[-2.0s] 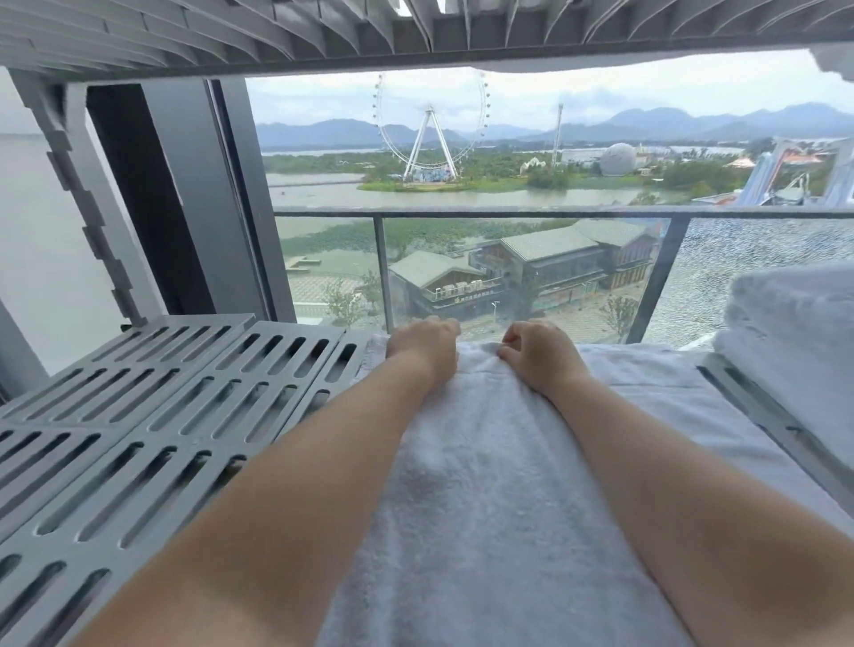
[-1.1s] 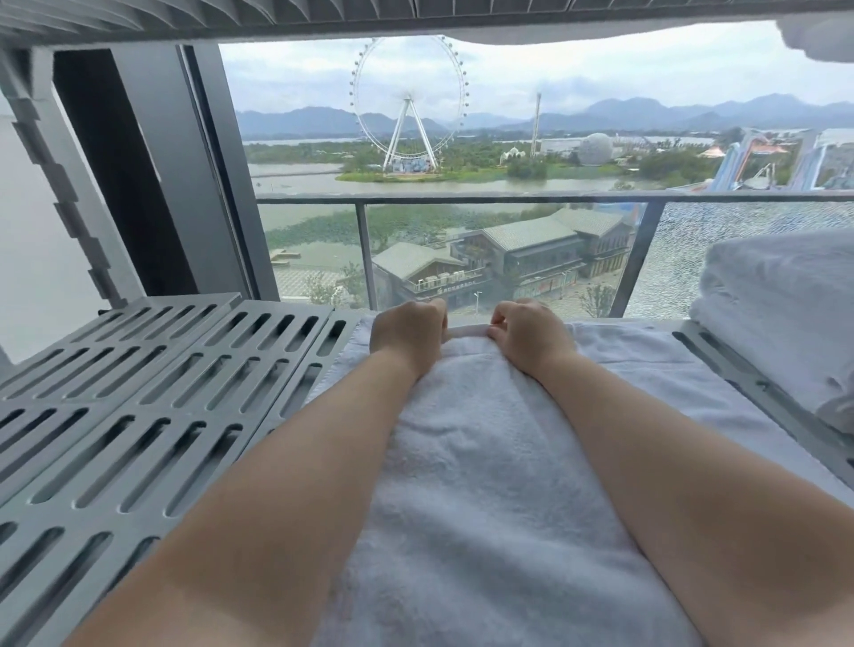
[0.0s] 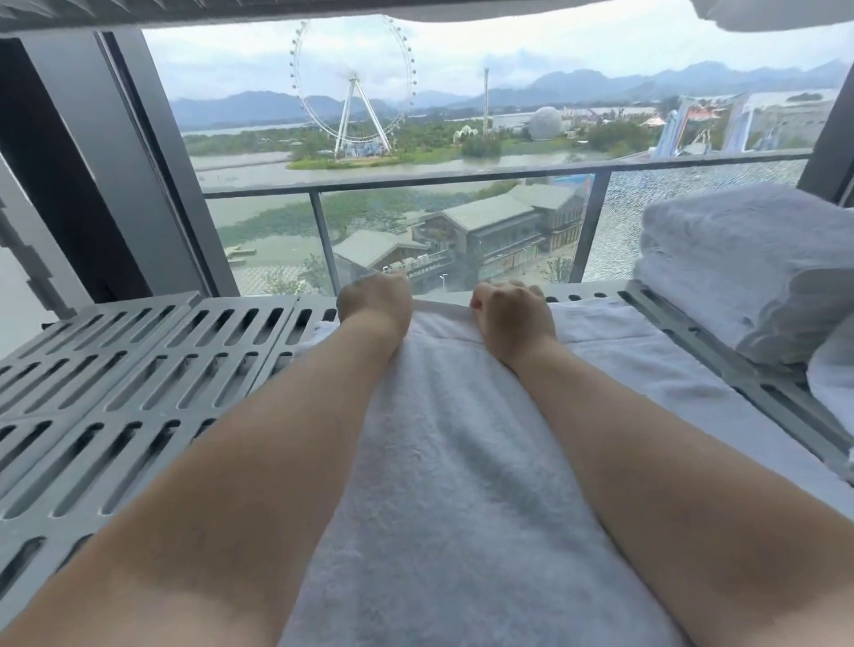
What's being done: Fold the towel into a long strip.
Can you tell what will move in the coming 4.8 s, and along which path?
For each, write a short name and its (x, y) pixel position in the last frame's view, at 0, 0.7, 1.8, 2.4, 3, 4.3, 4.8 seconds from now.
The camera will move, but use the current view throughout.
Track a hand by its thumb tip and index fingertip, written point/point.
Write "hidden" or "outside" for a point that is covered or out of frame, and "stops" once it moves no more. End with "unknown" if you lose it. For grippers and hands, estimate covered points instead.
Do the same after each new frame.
white towel: (474, 494) (489, 478) (524, 461) (508, 465) (466, 463) (483, 463) (483, 463)
left hand: (374, 292)/(387, 284) (387, 314)/(392, 317) (527, 304)/(526, 306) (535, 298)/(509, 295) (564, 322)/(530, 311) (644, 495)/(609, 464) outside/(664, 589)
right hand: (485, 300)/(477, 304) (507, 300)/(508, 301) (569, 271)/(567, 275) (572, 291)/(580, 292) (607, 281)/(607, 274) (685, 479)/(669, 454) outside/(782, 626)

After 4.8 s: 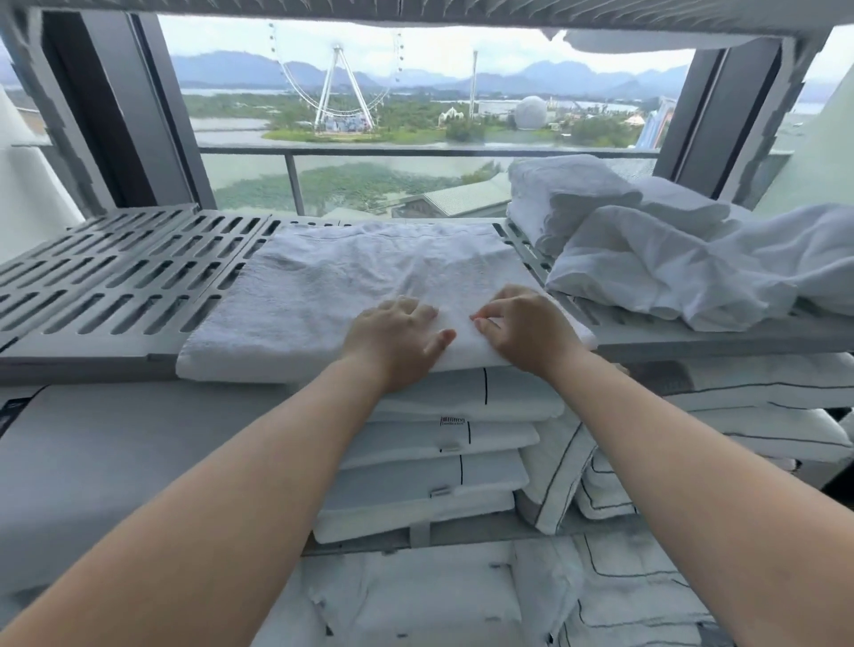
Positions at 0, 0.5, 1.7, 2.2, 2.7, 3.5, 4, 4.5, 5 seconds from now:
white towel: (380, 287) (385, 287) (399, 281) (395, 279) (391, 283) (392, 286) (397, 298) (399, 308) (399, 297)
left hand: (449, 330)/(432, 310) (389, 369)/(395, 332) (313, 267)/(328, 270) (312, 260)/(309, 273) (317, 259)/(319, 263) (313, 260)/(301, 275) (328, 220)/(322, 227) (345, 232)/(340, 236) (331, 207)/(332, 206)
right hand: (480, 321)/(476, 321) (529, 355)/(502, 328) (510, 263)/(501, 267) (466, 238)/(489, 257) (464, 256)/(485, 271) (469, 258)/(472, 262) (445, 226)/(440, 228) (443, 234)/(435, 231) (449, 224)/(455, 220)

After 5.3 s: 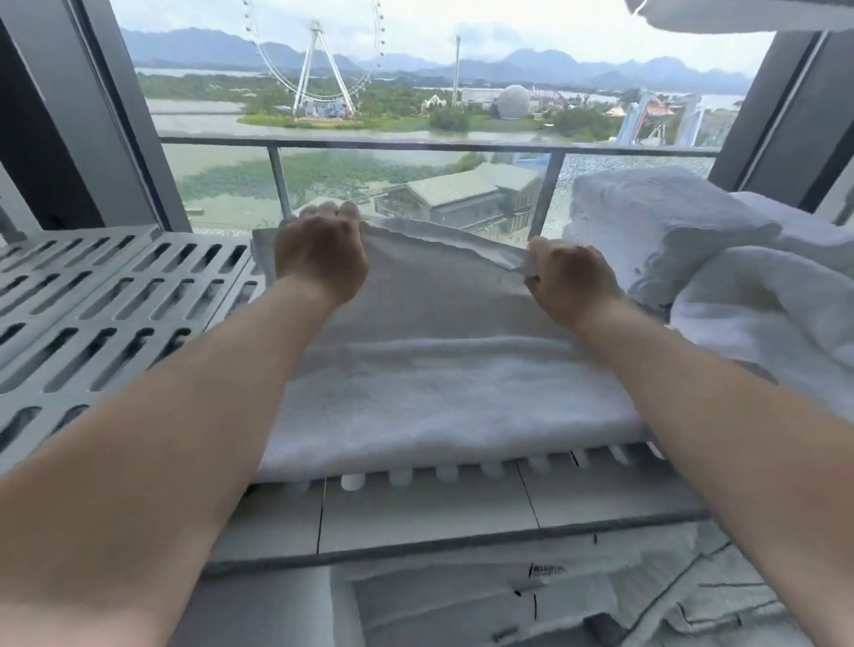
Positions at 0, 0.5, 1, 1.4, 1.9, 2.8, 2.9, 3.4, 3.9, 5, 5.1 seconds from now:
white towel: (447, 350) (489, 369) (500, 387) (499, 387) (472, 390) (476, 386) (478, 388) (495, 395) (491, 391) (522, 393) (506, 389)
left hand: (345, 228)/(342, 230) (327, 331)/(325, 312) (314, 403)/(313, 379) (298, 414)/(322, 423) (409, 332)/(414, 309) (615, 386)/(565, 336) (617, 390)/(568, 336) (618, 390)/(569, 335) (619, 391)/(566, 336) (503, 386)/(459, 338) (456, 382)/(414, 335)
right hand: (535, 271)/(538, 263) (672, 331)/(651, 325) (683, 402)/(670, 386) (699, 409)/(657, 399) (488, 328)/(463, 306) (655, 349)/(683, 330) (647, 351)/(669, 339) (662, 359)/(662, 357) (648, 366)/(659, 350) (583, 307)/(621, 241) (563, 303)/(596, 252)

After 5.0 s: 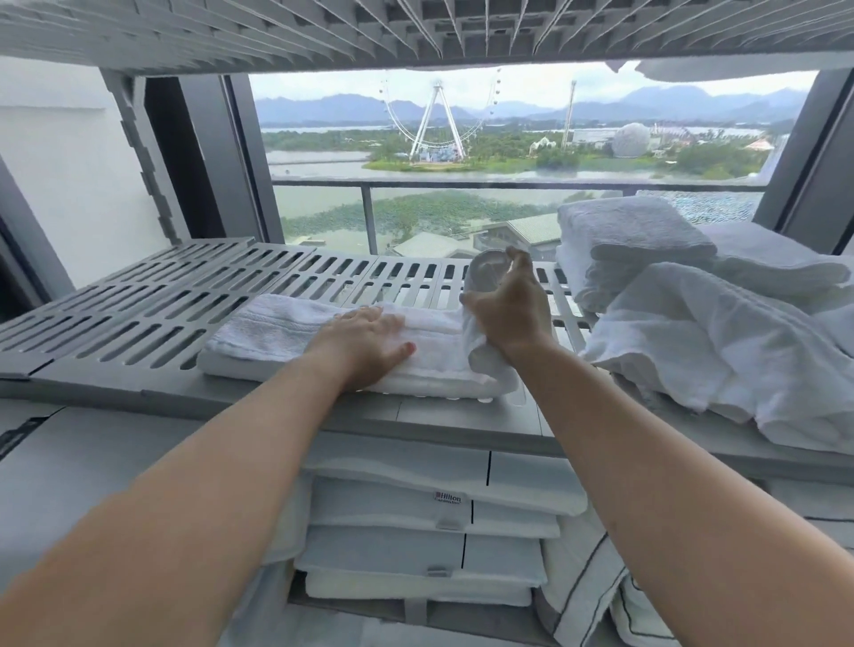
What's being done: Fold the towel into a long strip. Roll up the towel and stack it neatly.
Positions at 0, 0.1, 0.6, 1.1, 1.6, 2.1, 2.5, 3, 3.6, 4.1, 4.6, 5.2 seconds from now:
white towel: (420, 347) (413, 344) (323, 340) (280, 341) (312, 341) (311, 339) (339, 335) (375, 341) (397, 315) (533, 220) (681, 174) (650, 192)
left hand: (412, 343)/(401, 313) (384, 337)/(373, 310) (276, 322)/(282, 301) (230, 270)/(262, 288) (262, 310)/(266, 282) (262, 295)/(288, 283) (317, 322)/(306, 312) (356, 326)/(333, 314) (387, 307)/(387, 268) (512, 231)/(526, 184) (663, 174)/(665, 137) (634, 198)/(619, 204)
right hand: (468, 290)/(510, 248) (453, 286)/(493, 255) (301, 276)/(305, 269) (243, 267)/(254, 285) (265, 302)/(289, 298) (305, 305)/(334, 309) (363, 308)/(375, 295) (398, 319)/(440, 321) (429, 300)/(447, 257) (567, 210)/(582, 165) (712, 155)/(723, 118) (693, 190)/(688, 180)

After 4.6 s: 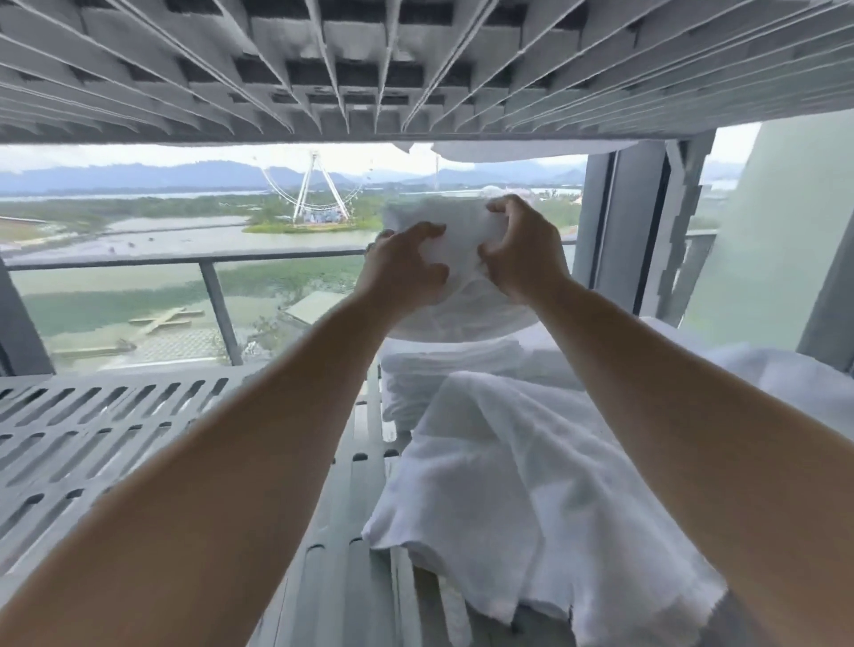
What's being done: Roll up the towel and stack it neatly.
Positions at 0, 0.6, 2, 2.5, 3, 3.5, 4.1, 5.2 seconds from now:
white towel: (460, 267) (444, 281) stops
white towel: (534, 494) (534, 494) (533, 516) (538, 564) (158, 594) outside outside outside
left hand: (441, 269)/(439, 226) (429, 290)/(419, 295) (474, 434)/(437, 391) (417, 463)/(420, 452) (156, 445)/(174, 446) (47, 429)/(55, 408) (65, 489)/(102, 486) outside
right hand: (486, 245)/(490, 206) (487, 277)/(483, 264) (510, 395)/(537, 408) (547, 438)/(537, 435) (287, 407)/(297, 420) (228, 445)/(240, 434) (111, 539)/(139, 485) (204, 448)/(205, 442)

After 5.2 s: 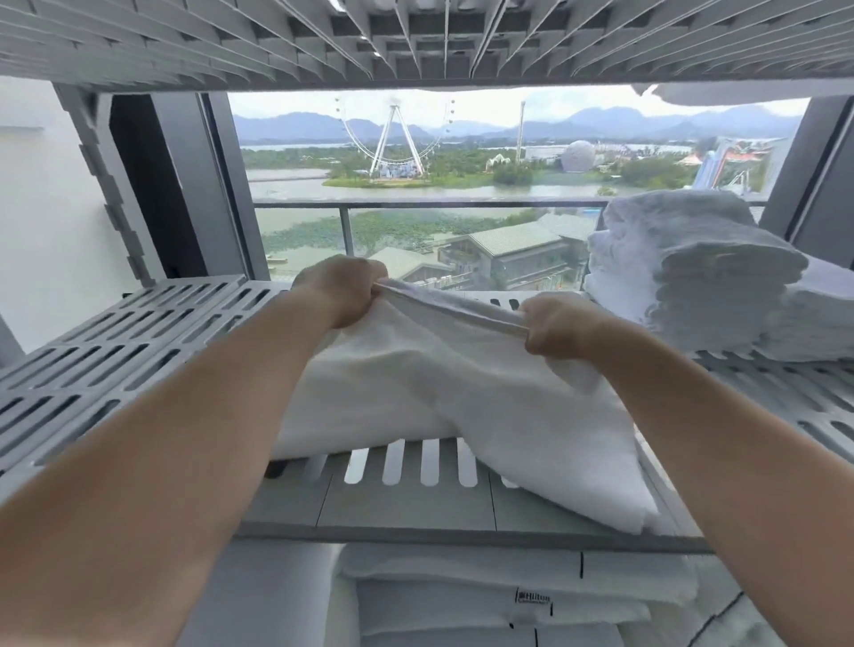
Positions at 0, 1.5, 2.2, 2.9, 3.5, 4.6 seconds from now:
white towel: (454, 380) (427, 389) (426, 385) (431, 389) (411, 368) (443, 427)
left hand: (364, 279)/(373, 295) (330, 311)/(337, 308) (327, 291)/(330, 300) (325, 300)/(331, 304) (376, 327)/(358, 347) (298, 455)/(304, 470)
right hand: (536, 336)/(531, 333) (500, 308)/(489, 305) (499, 291)/(501, 291) (489, 303)/(497, 298) (471, 329)/(477, 345) (561, 492)/(567, 482)

